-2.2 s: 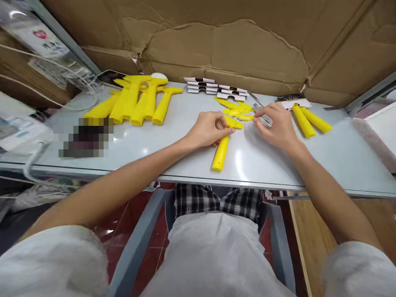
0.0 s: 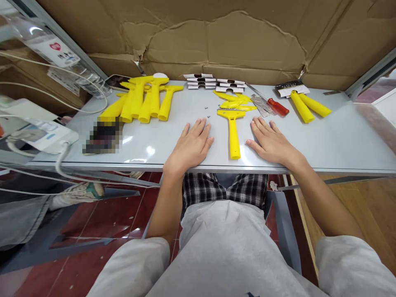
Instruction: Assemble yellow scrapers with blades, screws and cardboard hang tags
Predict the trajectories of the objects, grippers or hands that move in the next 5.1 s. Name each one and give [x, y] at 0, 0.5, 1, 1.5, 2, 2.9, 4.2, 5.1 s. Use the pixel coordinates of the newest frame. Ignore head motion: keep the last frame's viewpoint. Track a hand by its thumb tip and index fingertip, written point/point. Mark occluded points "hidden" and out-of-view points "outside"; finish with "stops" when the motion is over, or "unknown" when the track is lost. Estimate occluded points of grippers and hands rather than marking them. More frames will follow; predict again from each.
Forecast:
left hand: [211, 137]/[210, 125] [211, 137]/[209, 123] [211, 137]/[208, 124] [210, 124]/[210, 126] [218, 104]/[223, 104] [229, 101]/[230, 104] [226, 118]/[232, 112] [228, 119]/[229, 113]
right hand: [246, 141]/[251, 123] [245, 141]/[251, 122] [245, 141]/[250, 123] [246, 138]/[249, 127] [242, 97]/[241, 97] [227, 101]/[226, 99] [235, 113]/[241, 108] [237, 114]/[237, 113]

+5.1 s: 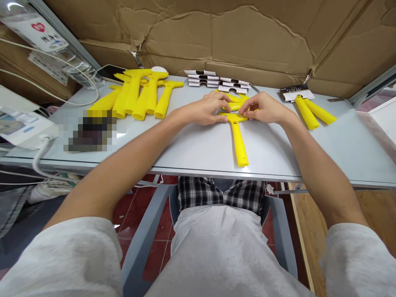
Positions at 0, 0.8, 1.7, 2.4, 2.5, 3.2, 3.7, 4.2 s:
yellow scraper handle: [238, 138] [237, 138] [236, 136] [236, 136] [236, 136] [228, 139] [227, 130] [220, 130]
thin metal scraper blade: [233, 113] [234, 113] [233, 111] [233, 111] [233, 111] [241, 115] stops
left hand: [229, 121]/[230, 115] [229, 122]/[230, 115] [209, 117]/[210, 117] [240, 104]/[232, 109] [242, 101]/[234, 107] [234, 131]/[237, 119] [230, 127]/[239, 119] [232, 125]/[239, 119]
right hand: [239, 116]/[238, 115] [248, 112]/[242, 112] [253, 112]/[250, 111] [228, 103]/[231, 100] [227, 102]/[232, 100] [251, 107]/[250, 107] stops

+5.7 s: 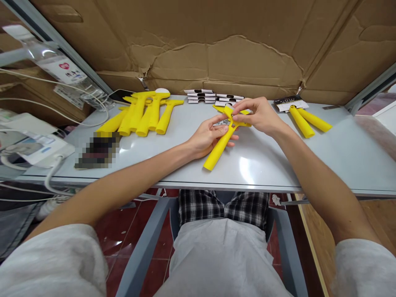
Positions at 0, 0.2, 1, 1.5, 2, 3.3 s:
right hand: [229, 119]/[233, 115] [229, 118]/[233, 114] [227, 121]/[231, 110] [227, 117]/[232, 106] [225, 118]/[232, 109] [227, 120]/[232, 110]

